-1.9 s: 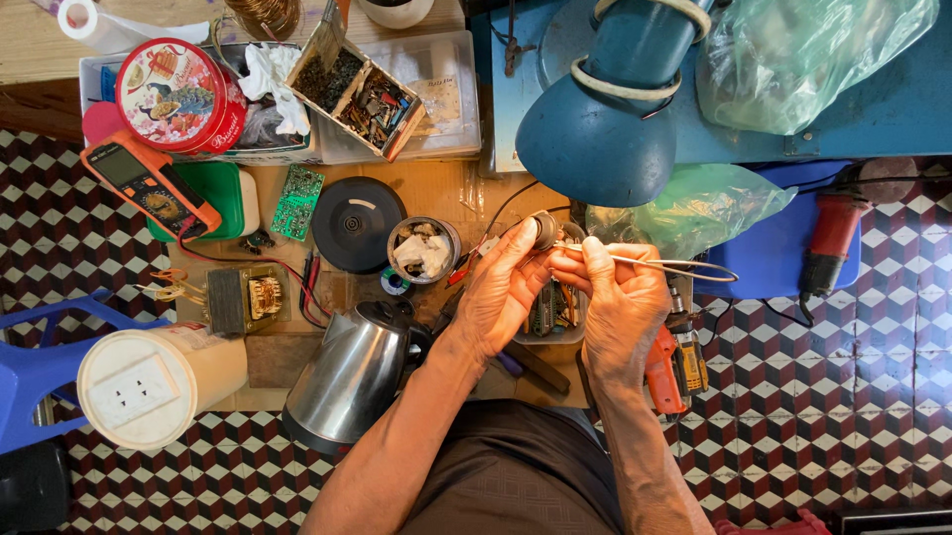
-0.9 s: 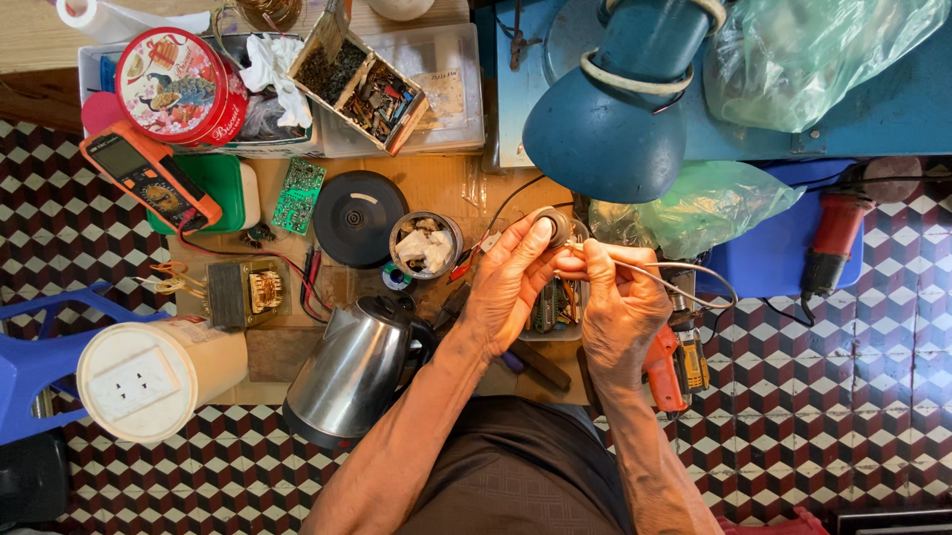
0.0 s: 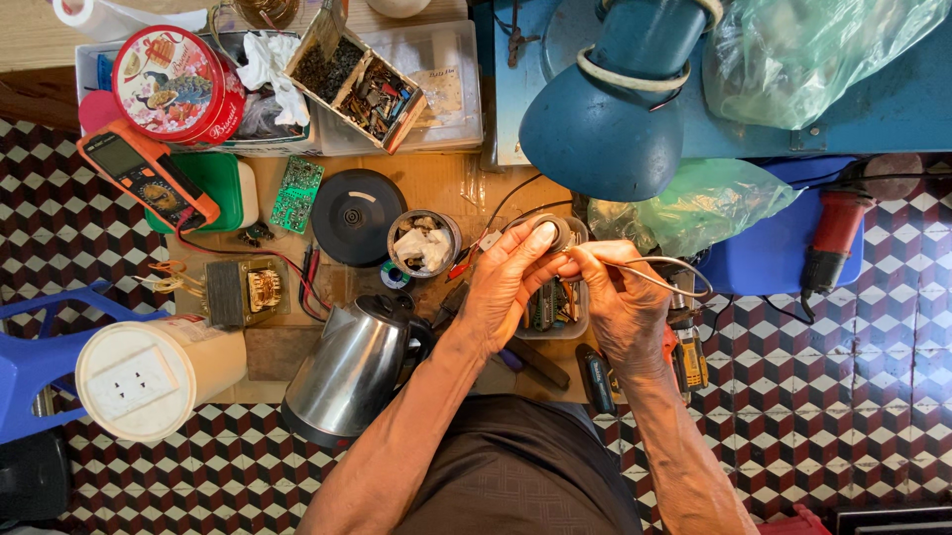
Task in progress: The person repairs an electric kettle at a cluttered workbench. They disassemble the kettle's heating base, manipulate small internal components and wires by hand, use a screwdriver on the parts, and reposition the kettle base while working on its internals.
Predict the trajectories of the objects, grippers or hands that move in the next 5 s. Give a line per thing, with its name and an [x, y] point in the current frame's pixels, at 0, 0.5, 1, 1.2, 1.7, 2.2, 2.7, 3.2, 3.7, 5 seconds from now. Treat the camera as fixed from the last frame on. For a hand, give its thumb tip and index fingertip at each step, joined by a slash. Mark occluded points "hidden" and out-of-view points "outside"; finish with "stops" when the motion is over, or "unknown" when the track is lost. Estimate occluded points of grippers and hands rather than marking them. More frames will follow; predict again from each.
round black kettle connector: [552, 235] [546, 243] [538, 239] [543, 241] [544, 246] [521, 246] [496, 257] [421, 272] [413, 264] [533, 244]
looped white wire: [654, 269] [671, 262] [638, 262] [641, 265] [638, 276] [673, 277] [656, 279] [568, 236] [528, 196] [649, 237]
left hand: [541, 232]/[554, 220] [532, 236]/[549, 235] [522, 237]/[533, 228] [527, 239]/[539, 229] [529, 245]/[540, 238] [503, 241]/[515, 242] [476, 251]/[494, 253] [407, 270]/[420, 267] [401, 262]/[410, 257] [514, 215]/[545, 236]
right hand: [578, 257]/[577, 251] [593, 249]/[589, 250] [558, 263]/[563, 244] [558, 265]/[564, 248] [560, 270]/[564, 255] [594, 268]/[589, 259] [607, 266]/[596, 267] [518, 228]/[516, 234] [473, 193]/[472, 200] [576, 231]/[581, 221]

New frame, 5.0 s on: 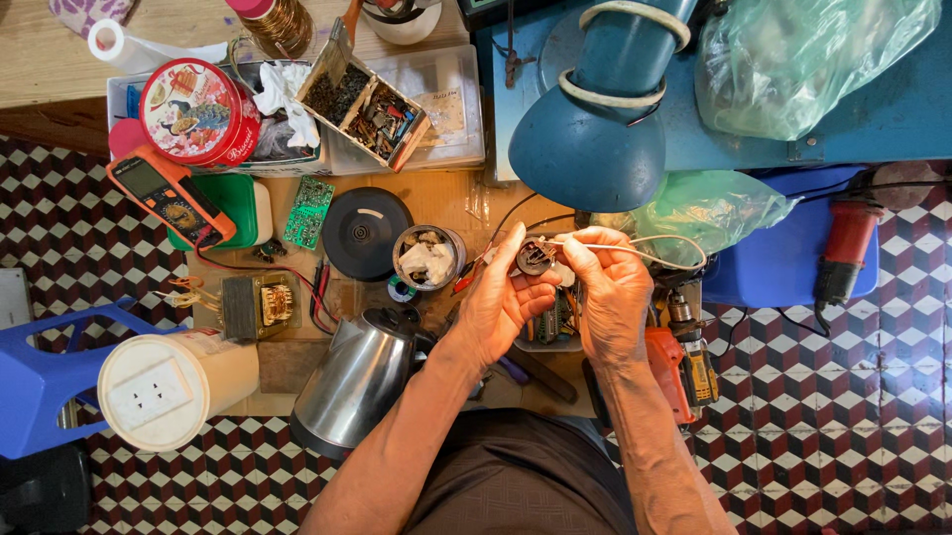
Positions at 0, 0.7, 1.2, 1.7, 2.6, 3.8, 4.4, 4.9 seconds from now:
looped white wire: [647, 248] [646, 257] [654, 260] [650, 266] [656, 269] [676, 271] [671, 275] [659, 294]
left hand: [514, 229]/[546, 249] [513, 231]/[545, 236] [518, 230]/[546, 246] [520, 236]/[537, 248] [523, 232]/[542, 249] [520, 231]/[532, 237] [521, 232]/[531, 245] [533, 248]/[531, 251]
right hand: [575, 244]/[580, 233] [575, 249]/[583, 239] [577, 252]/[583, 244] [574, 258]/[581, 248] [584, 262]/[593, 251] [576, 257]/[594, 249] [574, 261]/[590, 253] [563, 268]/[575, 258]

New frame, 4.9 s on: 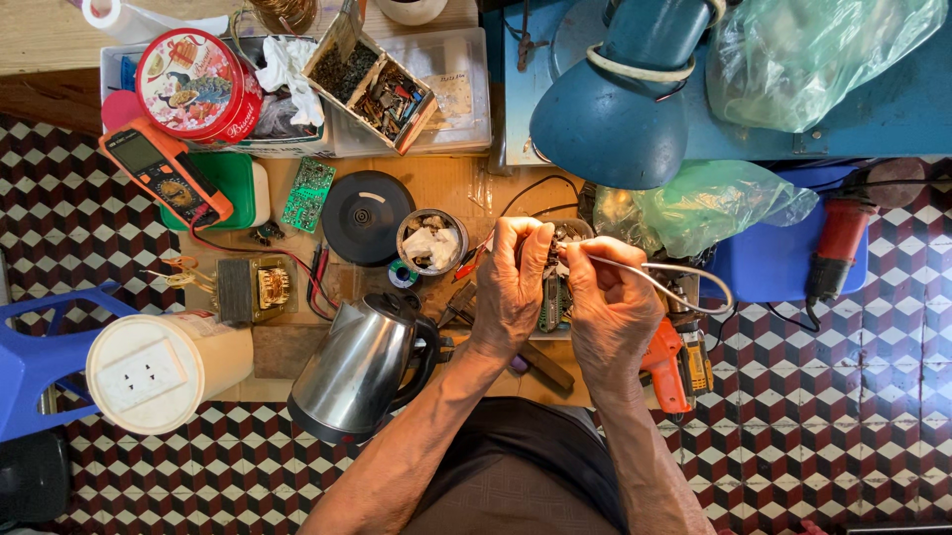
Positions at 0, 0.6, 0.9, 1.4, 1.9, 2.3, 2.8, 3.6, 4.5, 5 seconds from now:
round black kettle connector: [549, 254] [574, 272] [550, 272] [533, 269] [427, 277] [433, 288] [409, 288] [454, 314] [510, 261] [527, 239]
looped white wire: [669, 279] [693, 285] [694, 308] [532, 352] hidden hidden hidden hidden hidden hidden
gray sandpaper piece: hidden hidden hidden hidden [533, 271] [527, 272] [587, 272] [536, 284] stops
left hand: [545, 231]/[541, 236] [562, 268]/[568, 256] [524, 256]/[554, 255] [522, 261]/[539, 246] [419, 275]/[426, 261] [428, 286]/[435, 276] [400, 284]/[406, 275] [449, 310]/[455, 302] [507, 257]/[512, 245] [522, 233]/[528, 219]
right hand: [573, 253]/[586, 242] [623, 246]/[618, 245] [630, 268]/[622, 252] [564, 323]/[558, 309] [564, 303]/[565, 309] [507, 284]/[523, 259] [609, 273]/[611, 272] [538, 248]/[547, 250] [588, 304]/[577, 285] [580, 264]/[566, 249]

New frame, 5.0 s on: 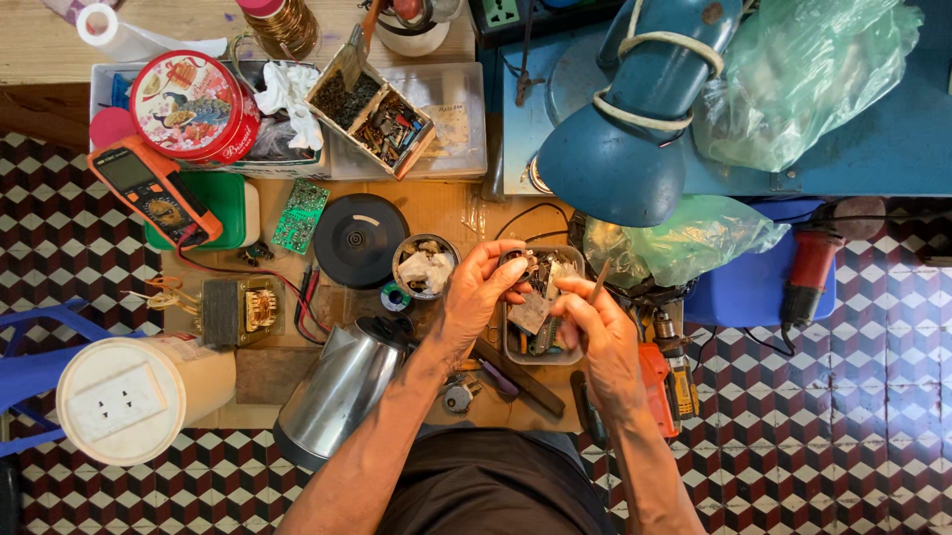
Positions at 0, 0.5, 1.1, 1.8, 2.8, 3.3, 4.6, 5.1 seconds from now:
round black kettle connector: [521, 267] [531, 252] [531, 258] [534, 262] [526, 267] [531, 272] [539, 294] [538, 291]
thin metal file: [597, 287] [565, 277] [557, 280] [558, 282] [557, 281] [555, 290] [571, 307] [565, 304]
left hand: [517, 262]/[522, 247] [529, 251]/[531, 234] [531, 258]/[533, 239] [533, 259]/[535, 243] [537, 277]/[527, 253] [537, 286]/[527, 262] [545, 308]/[530, 281] [543, 305]/[532, 278]
right hand: [573, 293]/[559, 278] [569, 274]/[556, 253] [552, 276]/[547, 255] [562, 274]/[550, 255] [559, 279]/[570, 278] [563, 287]/[553, 297] [565, 304]/[576, 300] [579, 301]/[565, 315]

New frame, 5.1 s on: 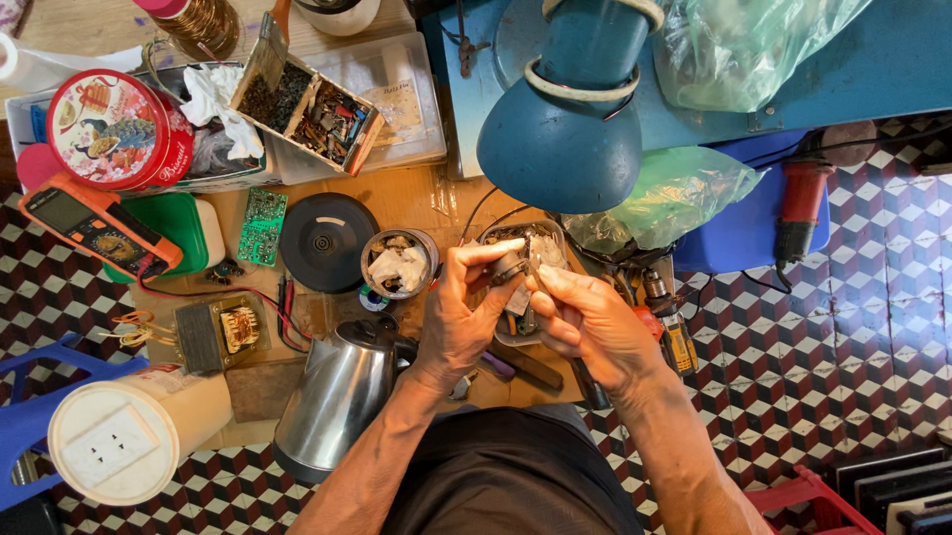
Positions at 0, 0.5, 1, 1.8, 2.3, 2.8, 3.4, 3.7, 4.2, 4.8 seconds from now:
right hand: [552, 273]/[539, 290] [538, 272]/[535, 262] [535, 274]/[533, 260] [540, 283]/[536, 271] [536, 279]/[543, 270] [543, 283]/[540, 283] [539, 279]/[550, 273] [545, 277]/[545, 286] [538, 283]/[545, 281] [554, 269]/[547, 249]

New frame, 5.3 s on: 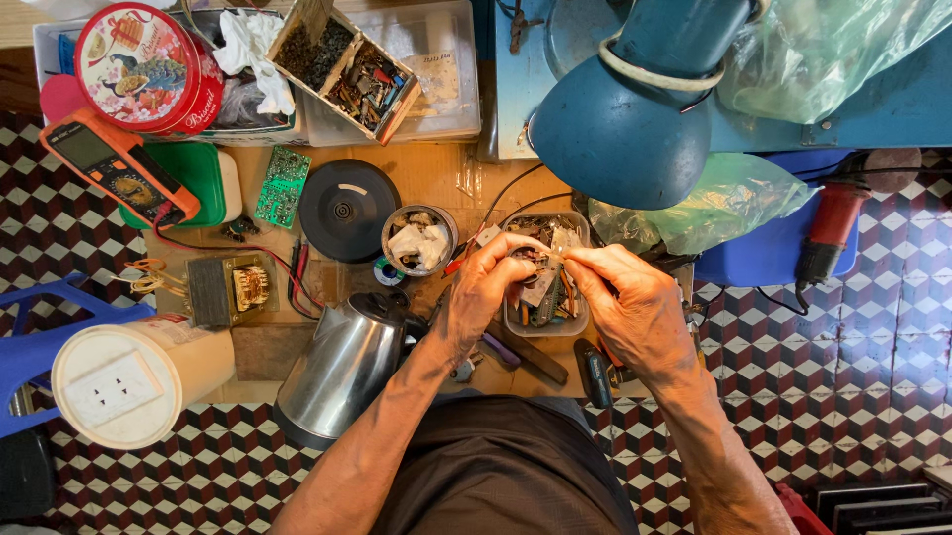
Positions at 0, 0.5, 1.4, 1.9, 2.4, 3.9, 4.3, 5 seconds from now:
round black kettle connector: [525, 265] [517, 250] [512, 248] [516, 246] [517, 240] [525, 238] stops
thin metal file: [562, 257] [541, 255] [529, 251] [533, 247] [534, 237] hidden hidden hidden
left hand: [523, 264]/[543, 253] [492, 211]/[530, 246] [500, 207]/[519, 240] [499, 201]/[524, 236] [502, 200]/[523, 216] [507, 198]/[528, 209] [507, 194]/[524, 213] [504, 204]/[526, 213]
right hand: [573, 267]/[570, 249] [552, 263]/[551, 247] [541, 260]/[534, 251] [545, 255]/[533, 248] [546, 243]/[535, 246] [551, 239]/[541, 249] [548, 245]/[541, 232] [544, 245]/[537, 237]

